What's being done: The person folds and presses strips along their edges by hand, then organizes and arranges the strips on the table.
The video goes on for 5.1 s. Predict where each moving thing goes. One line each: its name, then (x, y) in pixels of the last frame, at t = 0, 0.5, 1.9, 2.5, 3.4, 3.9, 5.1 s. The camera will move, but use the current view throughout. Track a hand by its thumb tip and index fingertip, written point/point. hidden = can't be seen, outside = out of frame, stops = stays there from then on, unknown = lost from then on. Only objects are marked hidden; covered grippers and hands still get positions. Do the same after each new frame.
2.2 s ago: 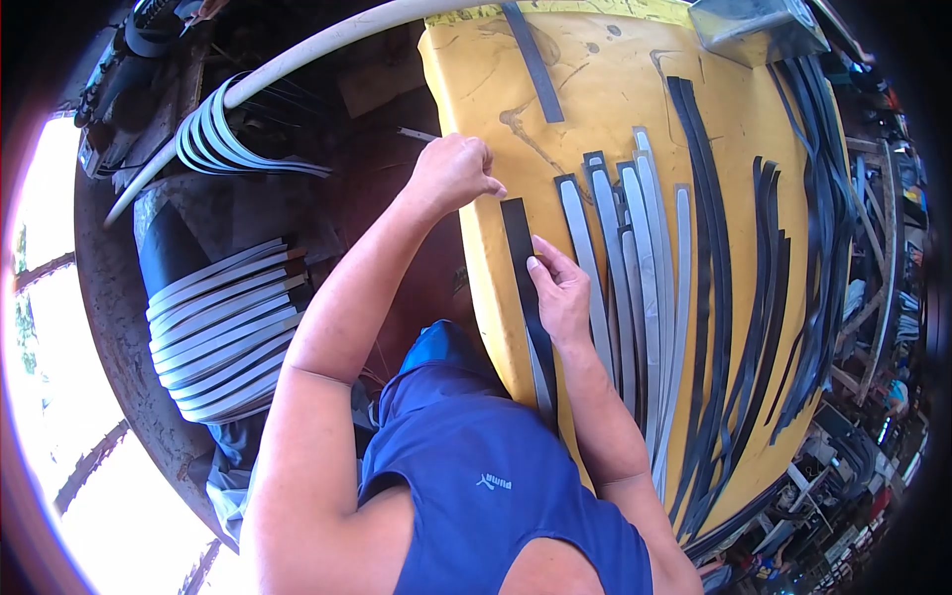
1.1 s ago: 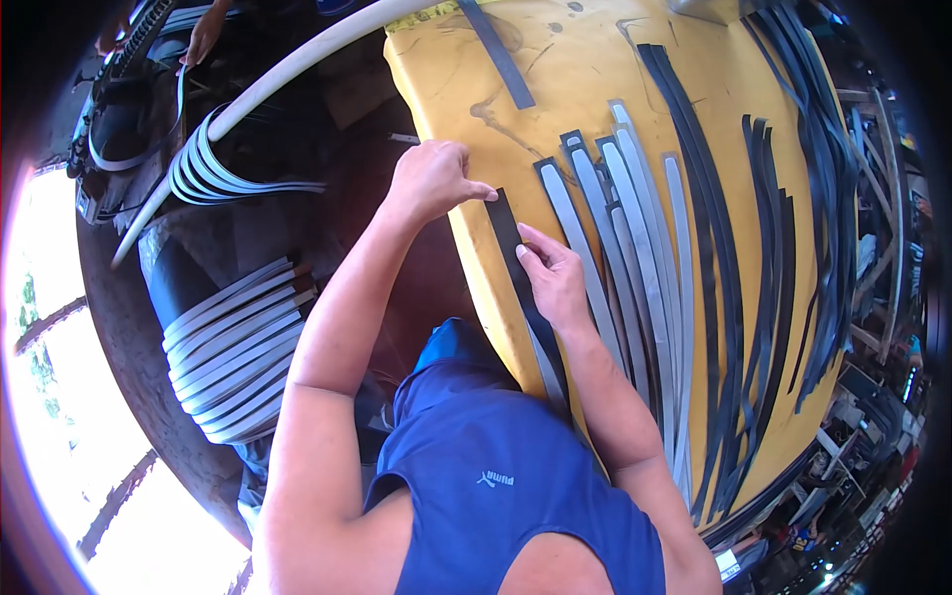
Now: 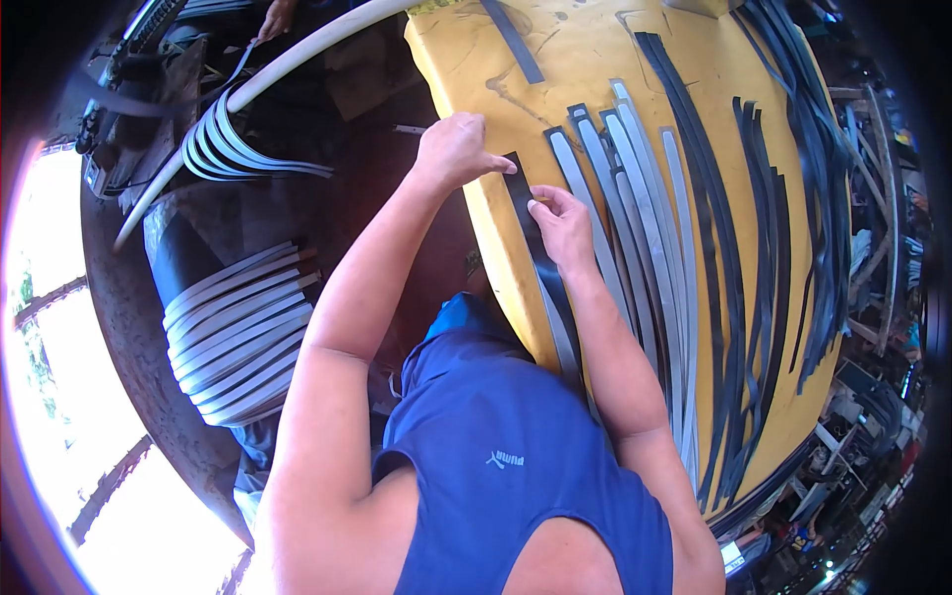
long black strip: (543, 268) (550, 285) (547, 290) (555, 319) (553, 325) (559, 345) (558, 319)
left hand: (509, 169)/(473, 145) (512, 172)/(474, 139) (523, 216)/(516, 180) (527, 222)/(515, 177) (542, 252)/(522, 196) (545, 260)/(523, 196) (553, 291)/(536, 231)
right hand: (532, 203)/(532, 192) (542, 246)/(549, 217) (542, 262)/(556, 229) (550, 297)/(554, 265) (551, 300)/(558, 272) (565, 336)/(570, 307) (566, 333)/(570, 309)

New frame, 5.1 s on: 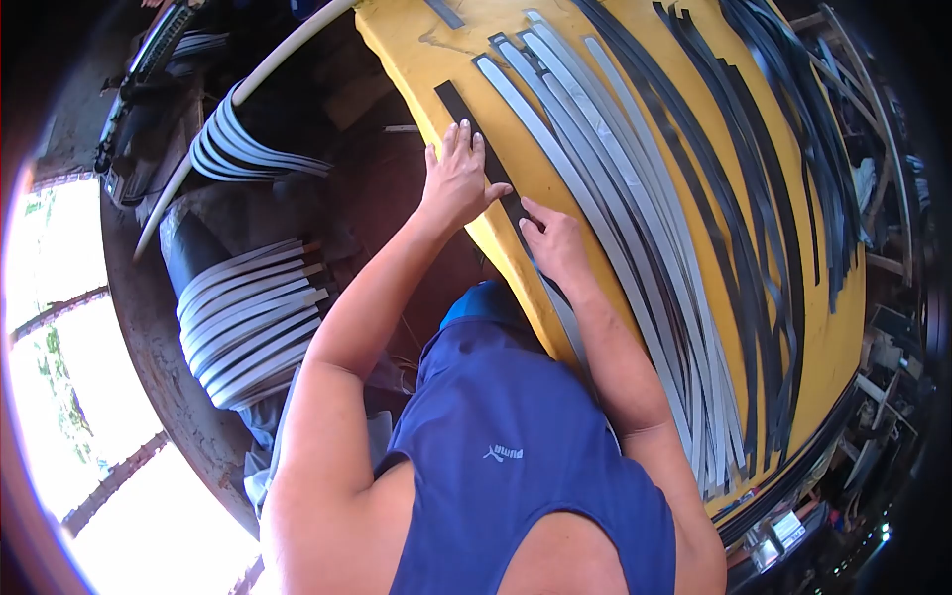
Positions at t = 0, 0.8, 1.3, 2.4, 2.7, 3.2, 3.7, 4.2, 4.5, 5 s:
long black strip: (516, 213) (537, 257) (536, 251) (536, 249) (560, 300) (560, 302) (559, 301) (563, 308) (557, 295) (568, 317)
left hand: (506, 188)/(475, 133) (508, 193)/(474, 131) (509, 192)/(473, 131) (525, 193)/(498, 148) (532, 205)/(505, 162) (531, 205)/(506, 161) unknown
right hand: (524, 221)/(527, 201) (548, 270)/(549, 247) (548, 269)/(549, 246) (548, 271)/(551, 245) (566, 321)/(573, 284) (568, 327)/(572, 294) (568, 325)/(572, 295) (569, 324)/(571, 295) (569, 325)/(573, 295) (570, 341)/(580, 300)

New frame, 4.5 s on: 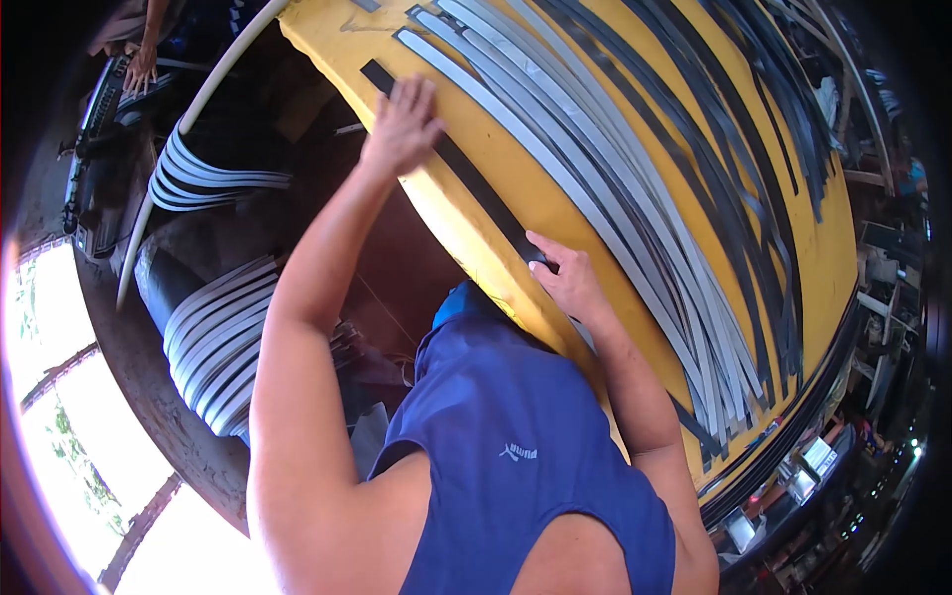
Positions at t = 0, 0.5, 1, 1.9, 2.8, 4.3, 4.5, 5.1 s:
long black strip: (518, 238) (535, 260) (561, 294) (558, 293) (561, 290) (564, 294) (565, 300) (587, 329)
left hand: (442, 121)/(427, 81) (514, 199)/(475, 162) (512, 196)/(473, 159) unknown
right hand: (536, 266)/(535, 236) (542, 283)/(544, 239) (572, 311)/(565, 283) (570, 309)/(566, 283) (579, 310)/(571, 288) (577, 309)/(579, 296) (578, 313)/(577, 292) (596, 344)/(591, 318)

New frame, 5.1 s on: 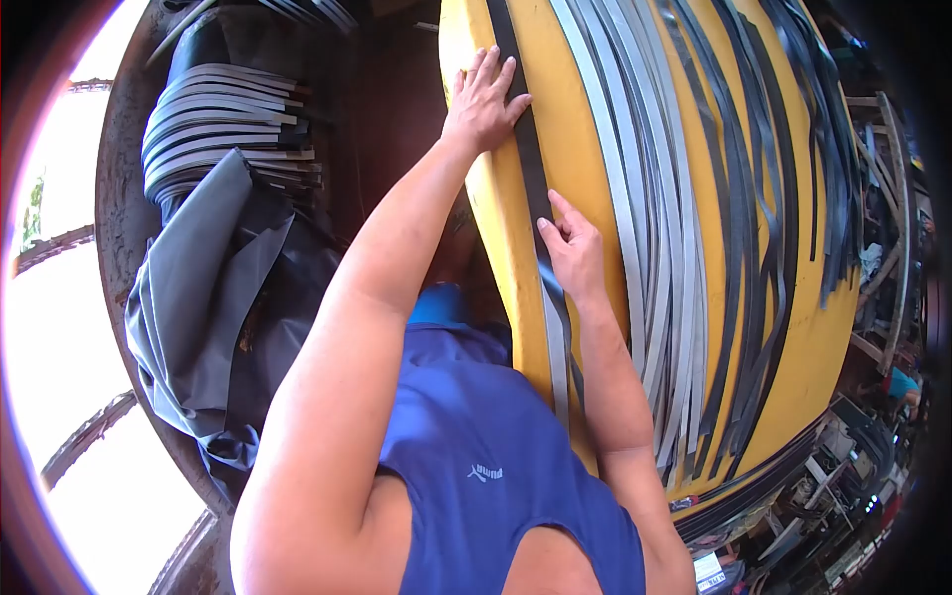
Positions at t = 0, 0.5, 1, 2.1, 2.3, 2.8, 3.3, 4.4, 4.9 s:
long black strip: (540, 208) (539, 206) (539, 205) (544, 177) (545, 180) (545, 193) (543, 196) (549, 263) (549, 264)
right hand: (543, 222)/(551, 195) (543, 220)/(552, 196) (542, 221)/(552, 197) (544, 220)/(552, 214) (544, 217)/(549, 214) (551, 218)/(555, 217) (552, 213)/(559, 217) (551, 294)/(556, 267) (553, 292)/(561, 267)

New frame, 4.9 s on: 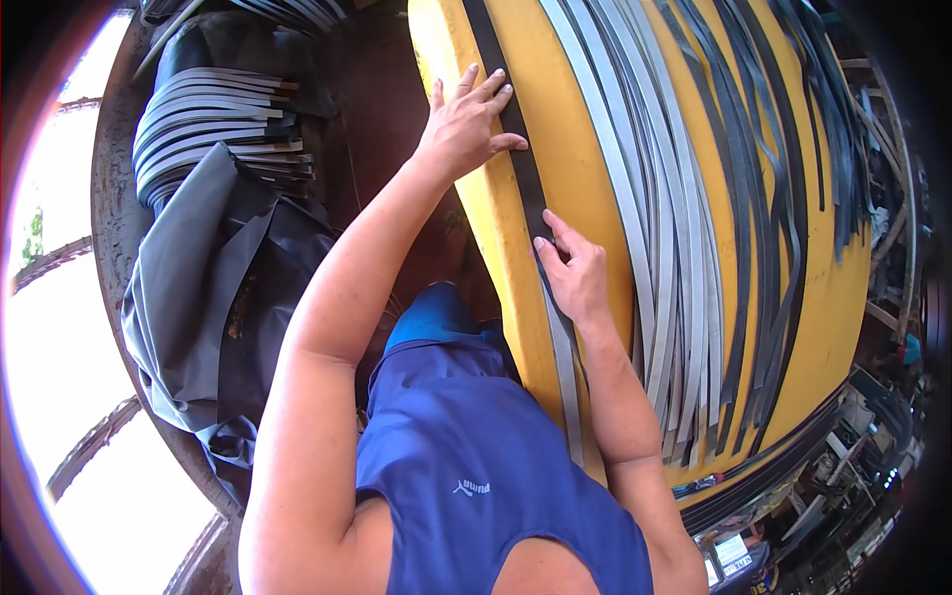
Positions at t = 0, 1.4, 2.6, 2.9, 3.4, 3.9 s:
long black strip: (535, 211) (538, 203) (530, 192) (534, 206) stops

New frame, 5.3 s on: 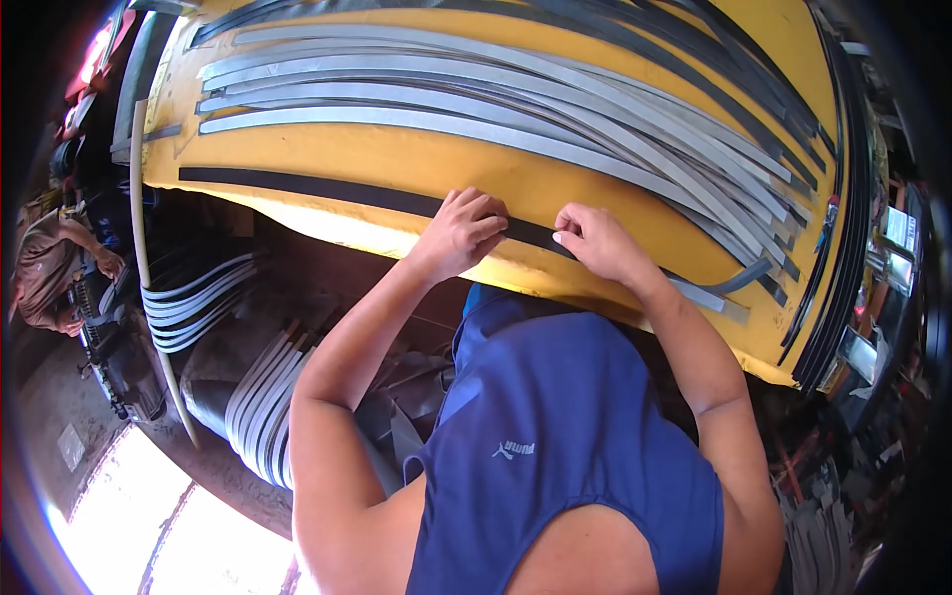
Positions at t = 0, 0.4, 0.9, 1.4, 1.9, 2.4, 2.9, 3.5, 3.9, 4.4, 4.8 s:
long black strip: (525, 232) (534, 234) (551, 239) (562, 243) (559, 242) (562, 242) (445, 212) (380, 199) (428, 219) (535, 250) (552, 256)
left hand: (500, 239)/(502, 228) (516, 244)/(517, 236) (535, 247)/(535, 240) (538, 249)/(542, 242) (533, 255)/(543, 245) (550, 289)/(545, 231) (528, 265)/(542, 238) (569, 261)/(579, 251) (550, 262)/(549, 244) (512, 237)/(469, 229) (524, 242)/(457, 224)
right hand: (558, 234)/(562, 228) (557, 235)/(561, 230) (574, 244)/(577, 233) (598, 256)/(592, 241) (596, 253)/(590, 240) (597, 253)/(591, 238) (596, 253)/(591, 243) (603, 260)/(590, 249) (589, 266)/(576, 245) (589, 277)/(562, 240) (626, 286)/(598, 260)

